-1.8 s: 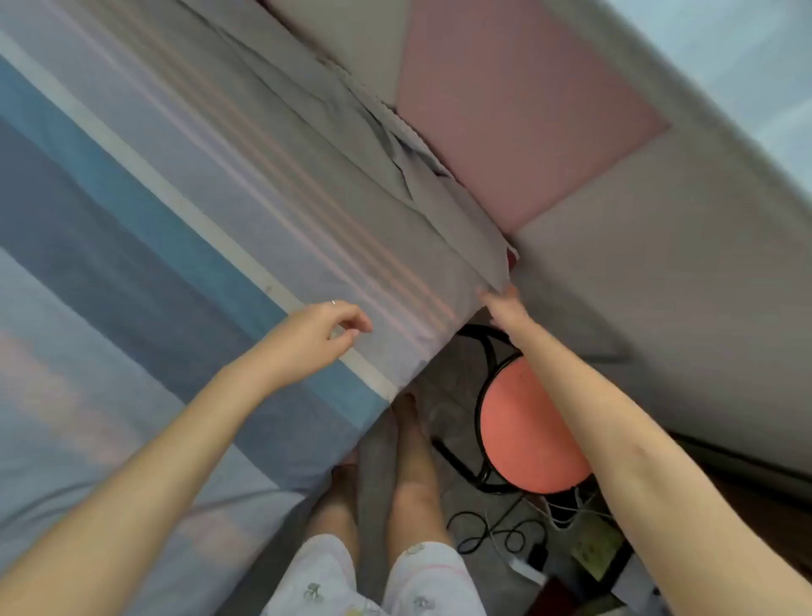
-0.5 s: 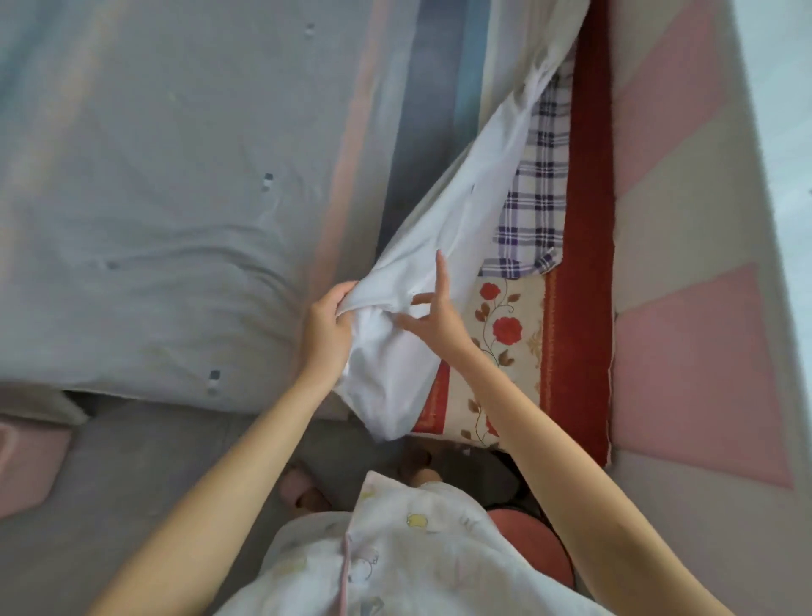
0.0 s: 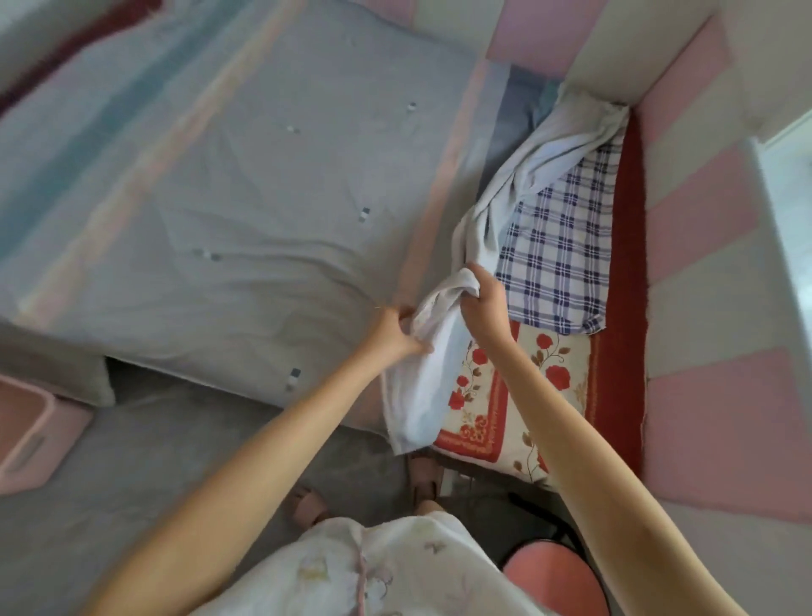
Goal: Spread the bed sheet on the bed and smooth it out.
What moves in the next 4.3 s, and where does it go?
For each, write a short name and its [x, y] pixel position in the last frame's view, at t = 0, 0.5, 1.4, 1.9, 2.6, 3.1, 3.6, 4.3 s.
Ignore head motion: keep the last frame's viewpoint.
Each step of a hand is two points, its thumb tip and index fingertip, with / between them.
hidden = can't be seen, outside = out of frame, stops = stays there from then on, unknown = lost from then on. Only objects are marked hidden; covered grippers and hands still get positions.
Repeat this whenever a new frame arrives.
striped grey-blue bed sheet: [311, 203] [297, 206] [359, 258] [343, 269] [339, 290] [299, 186] [231, 137] [83, 112]
left hand: [436, 344]/[421, 321] [418, 381]/[371, 337] [431, 396]/[437, 403] [448, 451]/[424, 405] [398, 437]/[402, 442] [398, 291]/[394, 277] [241, 183]/[239, 177] outside
right hand: [471, 295]/[459, 294] [467, 250]/[454, 243] [470, 379]/[482, 350] [478, 408]/[479, 407] [512, 400]/[512, 390] [407, 290]/[399, 262] [292, 209]/[300, 202] [103, 131]/[109, 135]

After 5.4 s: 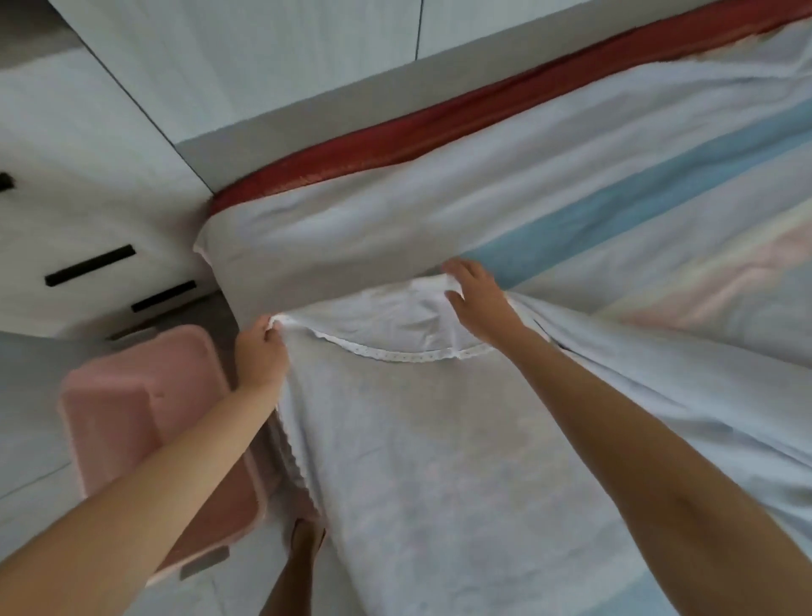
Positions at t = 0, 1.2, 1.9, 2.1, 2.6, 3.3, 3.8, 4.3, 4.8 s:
striped grey-blue bed sheet: [520, 318] [393, 271] [402, 288] [433, 297] [486, 320] [450, 290] [391, 293] [387, 293] [362, 312]
left hand: [268, 330]/[280, 328] [250, 197]/[251, 197] [230, 203]/[216, 198] [263, 235]/[246, 212] [375, 331]/[386, 321] [272, 230]/[281, 222] [244, 235]/[246, 245] [244, 223]/[245, 236] [235, 277]/[242, 293]
right hand: [450, 292]/[445, 268] [402, 150]/[391, 145] [334, 175]/[344, 152] [355, 237]/[346, 212] [536, 338]/[523, 306] [446, 119]/[447, 125] [377, 166]/[383, 164] [358, 156]/[365, 160] [268, 267]/[246, 243]

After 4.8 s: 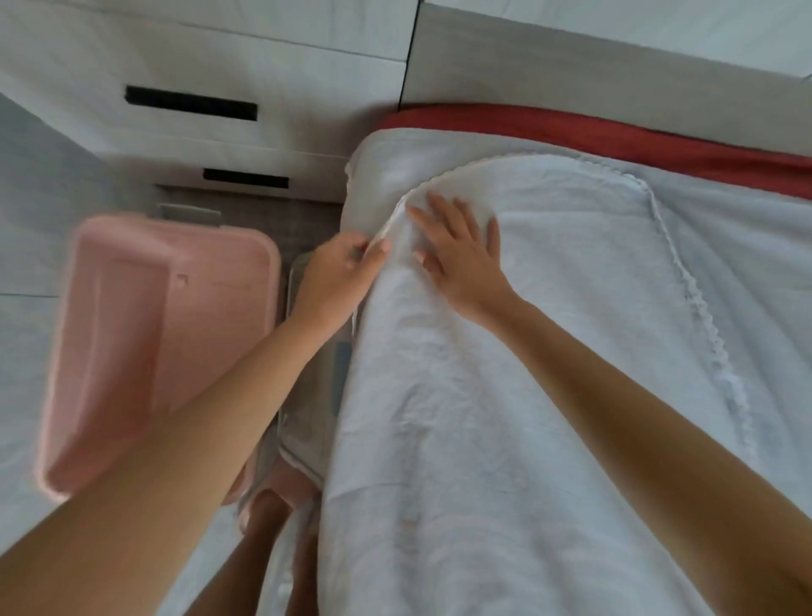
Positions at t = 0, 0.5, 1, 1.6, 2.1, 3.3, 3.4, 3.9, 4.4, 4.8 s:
striped grey-blue bed sheet: [533, 394] [506, 410] [474, 426] [503, 473] outside outside outside outside outside outside
left hand: [384, 240]/[375, 262] [335, 315]/[336, 336] [310, 390]/[311, 385] [296, 486]/[301, 484] outside outside outside outside outside outside
right hand: [425, 246]/[415, 198] [414, 248]/[402, 194] [342, 261]/[343, 247] [328, 411]/[308, 380] outside outside outside outside outside outside

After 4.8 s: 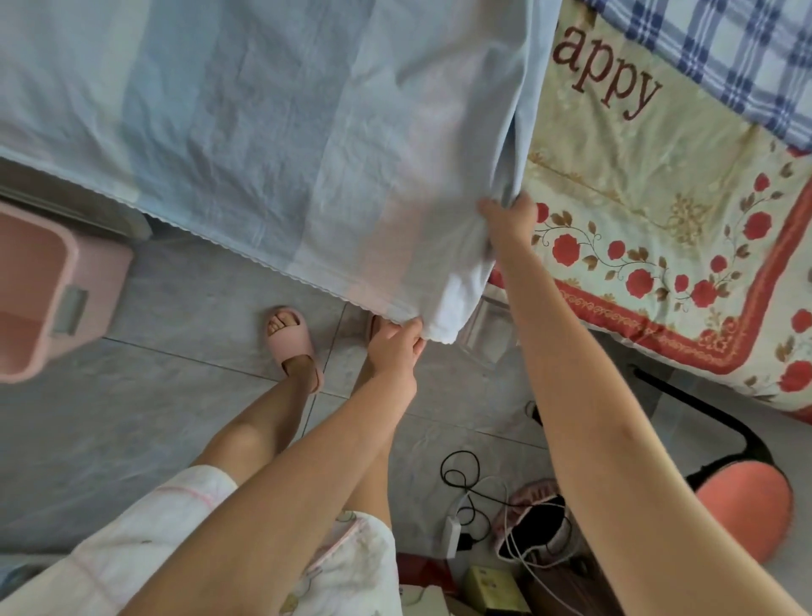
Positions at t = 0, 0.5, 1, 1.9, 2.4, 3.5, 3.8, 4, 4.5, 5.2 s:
striped grey-blue bed sheet: [304, 133] [305, 114] [320, 99] [356, 61] [317, 64] [308, 72] [333, 58] [344, 43] [382, 39] [390, 68]
left hand: [422, 322]/[418, 321] [366, 251]/[381, 259] [359, 247]/[368, 249] [381, 284]/[361, 272] [361, 290]/[342, 283] [357, 292]/[348, 297] [374, 307]/[387, 309] [374, 298]/[387, 298] [409, 286]/[400, 297] [414, 297]/[404, 298]
right hand: [485, 203]/[497, 196] [527, 199]/[517, 209] [532, 215]/[518, 218] [361, 146]/[370, 104] [380, 112]/[375, 110] [375, 189]/[337, 163] [422, 113]/[416, 54] [433, 125]/[411, 69] [504, 94]/[534, 32] [471, 150]/[458, 114]

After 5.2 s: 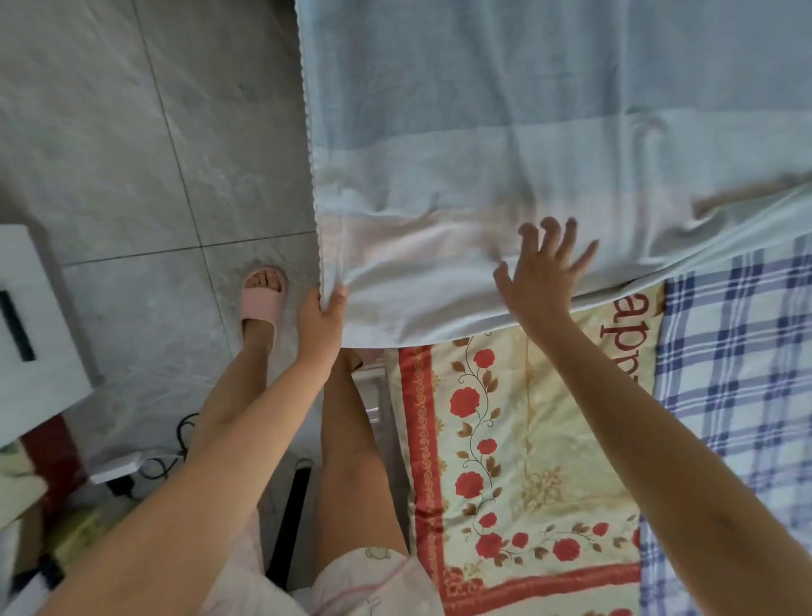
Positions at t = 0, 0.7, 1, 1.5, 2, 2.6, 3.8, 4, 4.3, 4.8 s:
striped grey-blue bed sheet: [539, 146] [557, 169] [569, 161] [565, 142] [587, 154] [583, 160] [587, 172] [594, 171] [581, 174] [583, 166]
left hand: [344, 281]/[338, 275] [338, 320]/[339, 308] [426, 295]/[414, 259] [558, 326]/[566, 303] [565, 323]/[582, 324] [614, 291]/[616, 277] [585, 288]/[585, 287] [603, 309]/[605, 294] [582, 337]/[643, 312] [565, 295]/[571, 247]
right hand: [506, 264]/[530, 236] [532, 256]/[535, 221] [594, 339]/[626, 324] [716, 244]/[719, 255] [716, 288]/[712, 299] [725, 257]/[733, 260] [680, 279]/[680, 263] [702, 258]/[700, 275] [690, 284]/[709, 287] [635, 268]/[655, 231]

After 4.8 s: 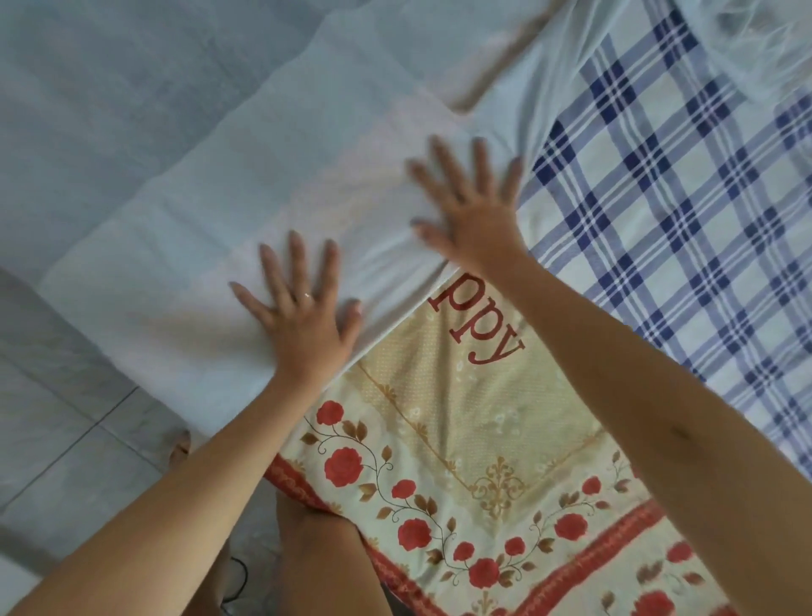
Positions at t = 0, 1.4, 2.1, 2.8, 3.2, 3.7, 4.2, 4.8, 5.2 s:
striped grey-blue bed sheet: [254, 165] outside outside outside outside outside outside outside outside
left hand: [359, 298]/[329, 246] outside outside outside outside outside outside outside outside
right hand: [408, 224]/[408, 167] outside outside outside outside outside outside outside outside

